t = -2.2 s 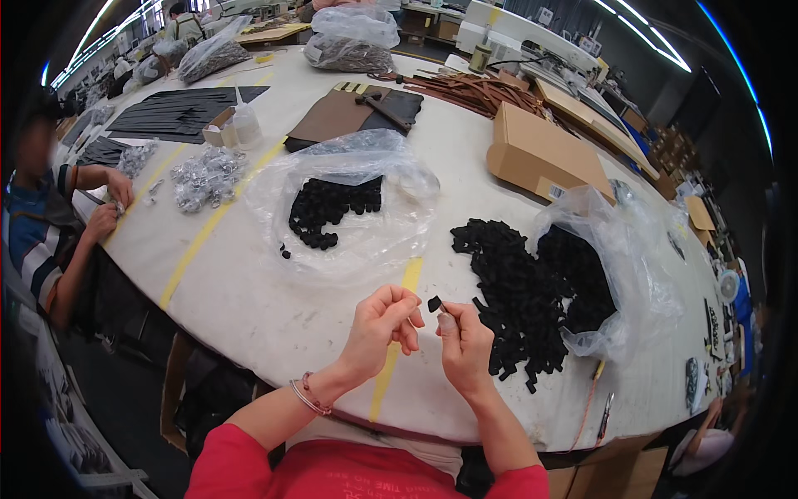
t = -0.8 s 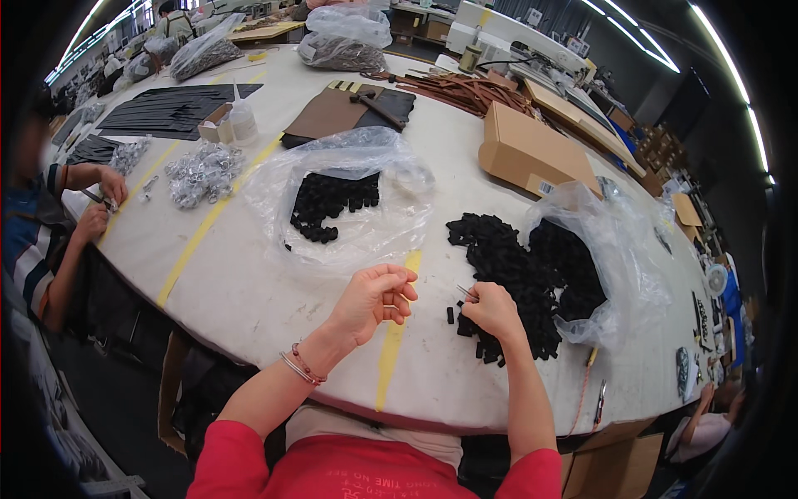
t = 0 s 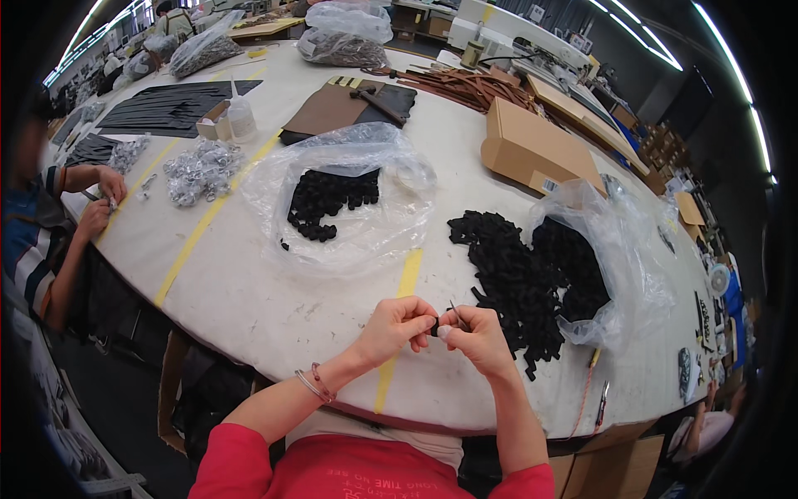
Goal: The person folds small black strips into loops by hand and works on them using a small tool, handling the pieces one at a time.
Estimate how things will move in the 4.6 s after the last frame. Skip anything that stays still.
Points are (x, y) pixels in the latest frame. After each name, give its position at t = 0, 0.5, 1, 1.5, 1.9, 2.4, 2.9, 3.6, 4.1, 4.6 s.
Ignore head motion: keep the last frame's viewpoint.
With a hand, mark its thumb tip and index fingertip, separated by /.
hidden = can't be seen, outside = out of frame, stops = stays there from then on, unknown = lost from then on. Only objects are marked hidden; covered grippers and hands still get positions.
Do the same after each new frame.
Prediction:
metal tweezers: (458, 316) (455, 314) (436, 330) (427, 344) (439, 334) (455, 321) (469, 309) (453, 313) (437, 354) (470, 313)
left hand: (431, 319)/(434, 322) (428, 316)/(433, 317) (426, 315)/(423, 322) (417, 313)/(418, 319) (415, 311)/(421, 315) (425, 319)/(429, 317) (424, 316)/(424, 319) (426, 324)/(423, 326) (424, 321)/(424, 330) (428, 336)/(427, 334)

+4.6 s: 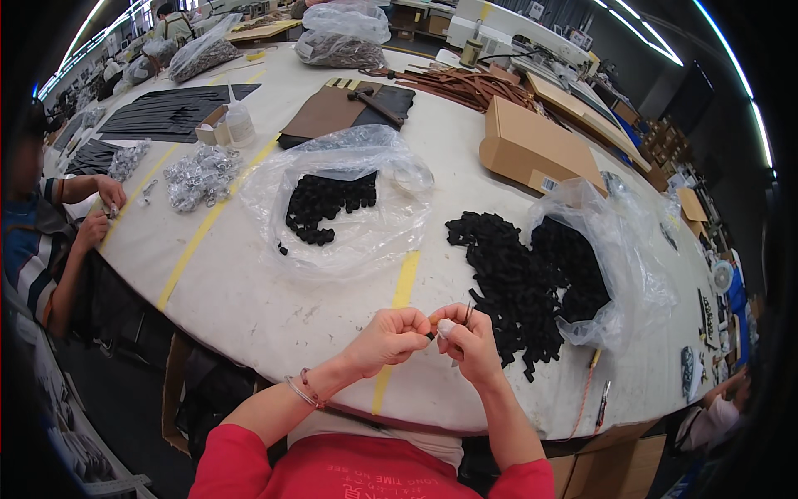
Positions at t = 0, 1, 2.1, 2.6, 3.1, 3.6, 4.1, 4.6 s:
metal tweezers: (468, 316) hidden (422, 336) (421, 336) (420, 314) (432, 321) (488, 314) (456, 307)
small black strip loop: (430, 336) (428, 327) (412, 328) (411, 328) (414, 310) (420, 316) (352, 237) hidden
left hand: (425, 339)/(424, 337) (422, 330)/(422, 329) (406, 325)/(418, 325) (404, 325)/(417, 326) (407, 316)/(414, 312) (411, 312)/(423, 329) (350, 239)/(369, 250) (409, 309)/(414, 304)
right hand: (439, 325)/(435, 323) (425, 328)/(432, 328) (427, 341)/(416, 348) (424, 342)/(416, 343) (428, 323)/(425, 320) (433, 331)/(432, 310) (480, 318)/(480, 310) (456, 318)/(457, 316)

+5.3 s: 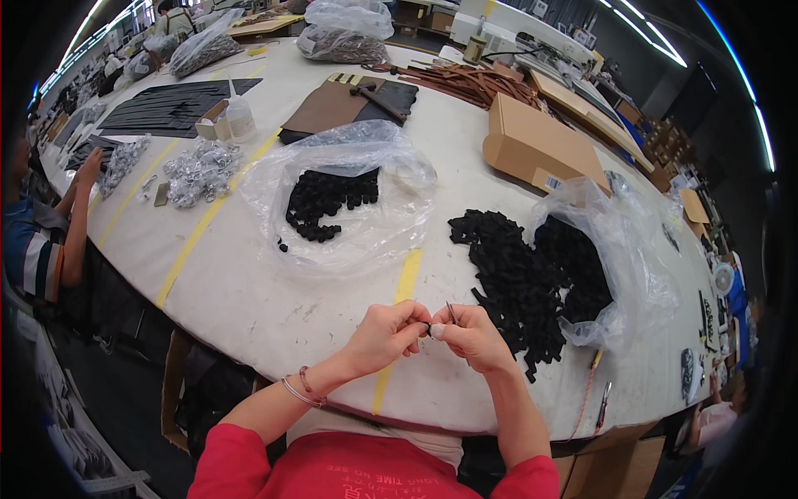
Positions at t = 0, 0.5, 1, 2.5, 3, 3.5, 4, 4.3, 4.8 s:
metal tweezers: (451, 316) (447, 329) (447, 329) (439, 323) (429, 322) (417, 331) (420, 332) (415, 343) (423, 309)
small black strip loop: (429, 329) (421, 315) (426, 322) (420, 338) (402, 314) (406, 326) (408, 327) (405, 336) (414, 301)
left hand: (422, 328)/(429, 326) (412, 320)/(415, 327) (419, 329)/(415, 329) (416, 341)/(415, 336) (399, 311)/(404, 309) (398, 326)/(413, 322) (400, 325)/(412, 322) (399, 334)/(413, 334) (399, 322)/(409, 316)
right hand: (437, 329)/(433, 330) (428, 326)/(429, 320) (434, 326)/(435, 324) (425, 344)/(429, 339) (428, 332)/(429, 334) (424, 339)/(415, 343) (426, 340)/(416, 340) (425, 350)/(414, 352) (426, 314)/(423, 308)

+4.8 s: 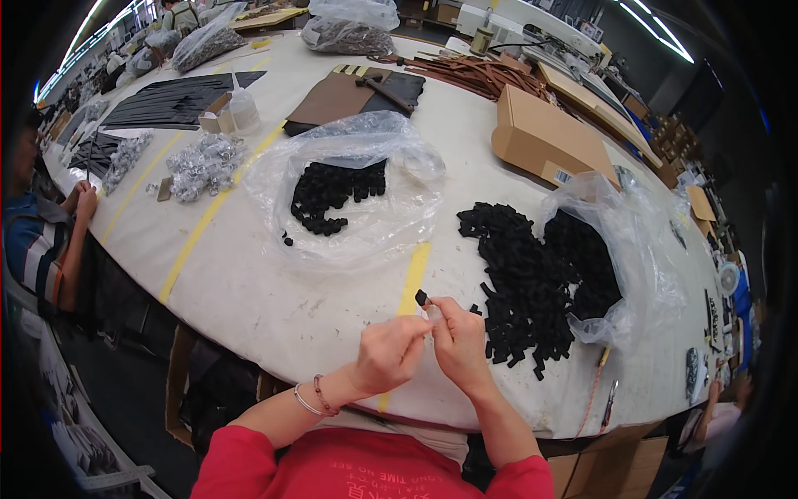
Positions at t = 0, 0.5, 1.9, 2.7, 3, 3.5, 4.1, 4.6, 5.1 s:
metal tweezers: (430, 304) (431, 325) (469, 297) (456, 312) (448, 324) (429, 350) (448, 328) (448, 320) (446, 315)
small black strip loop: (421, 297) (420, 319) (354, 233) stops
small black strip loop: hidden hidden (450, 305) (434, 314) (432, 318) (429, 329) (431, 343) (426, 327) (424, 326)
left hand: (406, 318)/(417, 311) (409, 311)/(419, 328) (422, 304)/(427, 304) (427, 316)/(428, 320) (425, 322)/(422, 325) (423, 324)/(423, 330) (422, 341)/(424, 342) (419, 324)/(417, 321) (420, 324)/(419, 322)
right hand: (434, 310)/(430, 304) (437, 326)/(434, 313) (460, 309)/(461, 308) (438, 323)/(435, 321) (438, 324)/(442, 316) (434, 334)/(438, 325) (439, 340)/(437, 333) (426, 330)/(430, 324) (428, 335)/(433, 329)

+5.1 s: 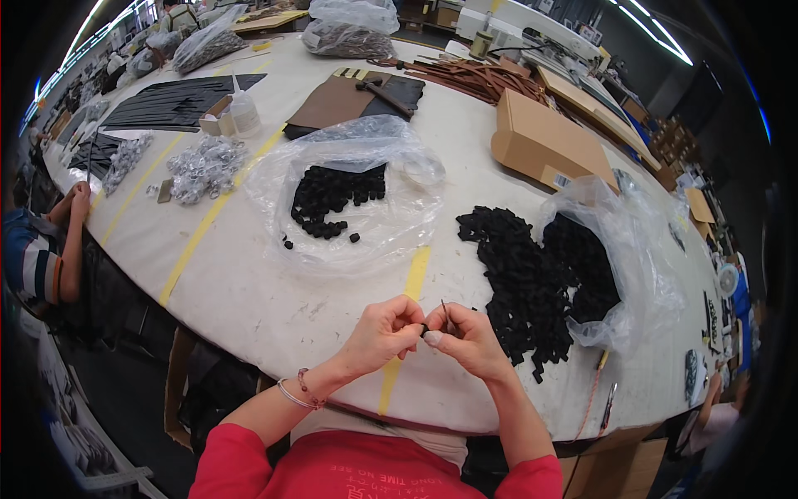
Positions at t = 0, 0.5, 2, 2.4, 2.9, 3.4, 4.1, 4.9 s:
metal tweezers: (446, 318) (451, 320) (424, 335) (423, 342) (439, 309) (426, 323) (480, 318) (443, 324)
small black strip loop: (424, 329) (429, 320) (413, 329) (413, 334) (427, 303) (418, 312) hidden hidden
left hand: (420, 327)/(419, 326) (422, 328)/(422, 322) (407, 328)/(420, 326) (407, 328)/(418, 330) (411, 318)/(418, 319) (403, 305)/(413, 319) (398, 444)/(488, 413) outside
right hand: (428, 338)/(433, 332) (430, 321)/(435, 318) (432, 342)/(422, 344) (431, 343)/(422, 345) (438, 316)/(435, 303) (429, 328)/(428, 314) (463, 320)/(458, 321) (432, 331)/(427, 329)

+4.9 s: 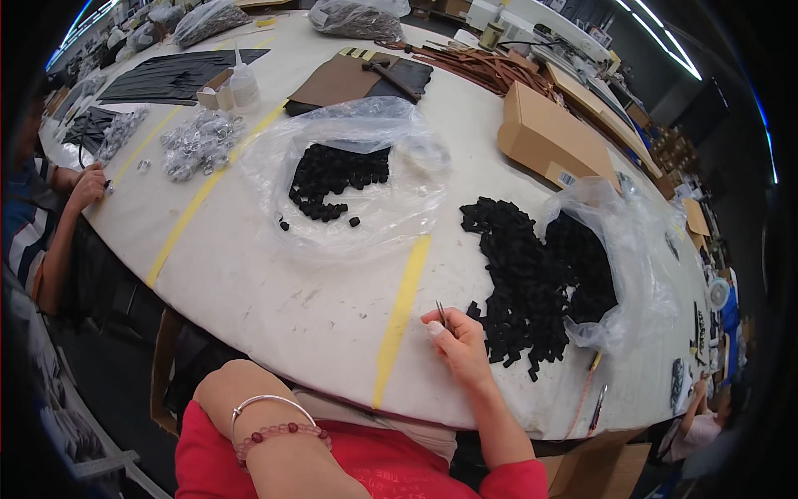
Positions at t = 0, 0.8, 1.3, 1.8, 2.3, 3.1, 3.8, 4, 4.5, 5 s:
metal tweezers: (443, 317) (434, 322) (429, 325) (425, 329) (424, 335) (435, 336) (455, 343) (468, 343) (540, 345) (560, 366)
right hand: (431, 324)/(425, 321) (424, 330)/(418, 325) (419, 332)/(416, 326) (411, 338)/(408, 327) (418, 346)/(412, 333) (422, 341)/(423, 334) (441, 342)/(439, 332) (456, 345)/(454, 333) (528, 337)/(532, 328) (549, 369)/(563, 361)

